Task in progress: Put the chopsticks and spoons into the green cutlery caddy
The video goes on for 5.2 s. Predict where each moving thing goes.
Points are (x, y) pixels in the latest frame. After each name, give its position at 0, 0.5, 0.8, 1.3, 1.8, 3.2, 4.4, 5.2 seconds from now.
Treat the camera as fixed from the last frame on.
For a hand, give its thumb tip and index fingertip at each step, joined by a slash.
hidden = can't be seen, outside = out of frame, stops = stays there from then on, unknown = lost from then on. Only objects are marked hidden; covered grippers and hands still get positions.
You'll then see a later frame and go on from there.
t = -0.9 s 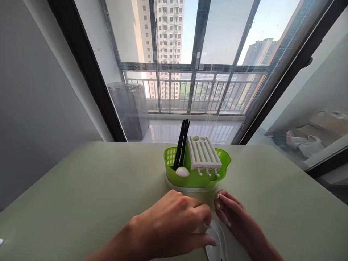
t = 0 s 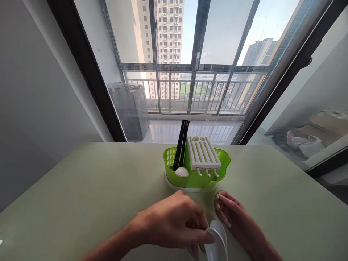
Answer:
white soup spoon: (214, 245) (151, 142) (162, 151) (171, 164) (170, 168) stops
white soup spoon: (221, 234) (221, 234) (221, 234) (221, 234) (221, 234) (216, 240) (164, 155) (163, 159)
left hand: (215, 244)/(206, 250) (137, 137)/(132, 136) (153, 151)/(152, 148) (166, 164)/(166, 163) (163, 169)/(167, 166) (213, 225)/(218, 233) (154, 156)/(163, 154) (155, 159)/(163, 154)
right hand: (220, 196)/(219, 205) (221, 197)/(218, 203) (221, 196)/(218, 204) (221, 196)/(218, 204) (221, 196)/(218, 205) (227, 193)/(226, 199) (225, 192)/(225, 200) (225, 193)/(224, 201)

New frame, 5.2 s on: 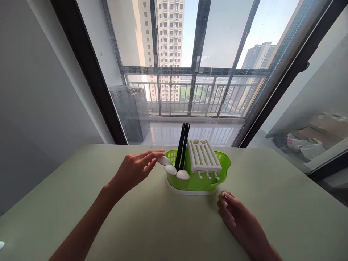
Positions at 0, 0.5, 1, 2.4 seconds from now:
green cutlery caddy: (197, 174) (197, 174) (213, 166) (238, 164)
left hand: (157, 162)/(164, 156) (173, 187)/(175, 167) (201, 180)/(191, 156) (153, 199)/(156, 186)
right hand: (226, 196)/(226, 204) (226, 196)/(224, 204) (219, 196)/(217, 205) (199, 217)/(199, 222)

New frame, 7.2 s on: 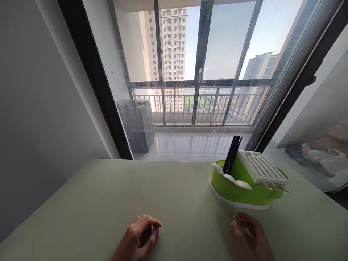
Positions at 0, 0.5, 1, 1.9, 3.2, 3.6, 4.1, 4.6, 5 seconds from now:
green cutlery caddy: (247, 185) (247, 185) (246, 184) (212, 189) (204, 201) (203, 201) (199, 204) stops
bunch of black chopsticks: (232, 155) (232, 155) (232, 155) (232, 155) (232, 155) (232, 155) (232, 155) (232, 155) (178, 167)
left hand: (160, 229)/(161, 232) (160, 229)/(161, 231) (160, 228)/(161, 230) (159, 228)/(161, 229) (160, 229)/(162, 230) (161, 229)/(163, 230) (154, 219)/(156, 216) (159, 166)/(157, 164) (193, 165)/(185, 157)

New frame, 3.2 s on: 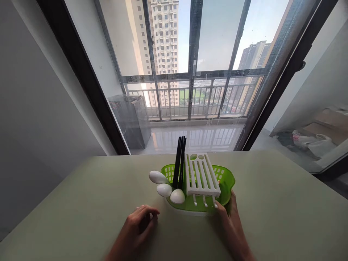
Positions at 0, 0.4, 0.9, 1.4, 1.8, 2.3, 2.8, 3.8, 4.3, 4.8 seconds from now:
bunch of black chopsticks: (179, 163) (179, 163) (179, 163) (179, 163) (176, 163) (173, 164) (150, 144) outside outside outside
left hand: (157, 217)/(160, 218) (158, 217)/(161, 218) (151, 209)/(154, 206) (152, 158)/(151, 157) (186, 155)/(179, 148) (184, 152)/(177, 146) (139, 124)/(138, 124) (108, 227)/(106, 219) (106, 238)/(99, 229) (106, 228)/(98, 225)
right hand: (217, 197)/(223, 182) (219, 198)/(222, 182) (227, 197)/(232, 190) unknown

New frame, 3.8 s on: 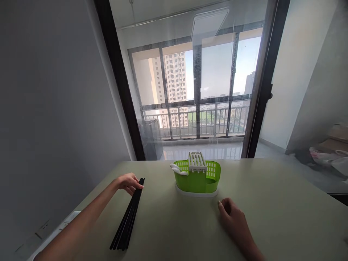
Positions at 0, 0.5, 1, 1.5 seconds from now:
bunch of black chopsticks: (128, 216) (123, 225) stops
left hand: (145, 189)/(142, 190) (142, 199)/(137, 196) (139, 201)/(134, 197) (140, 200)/(133, 197)

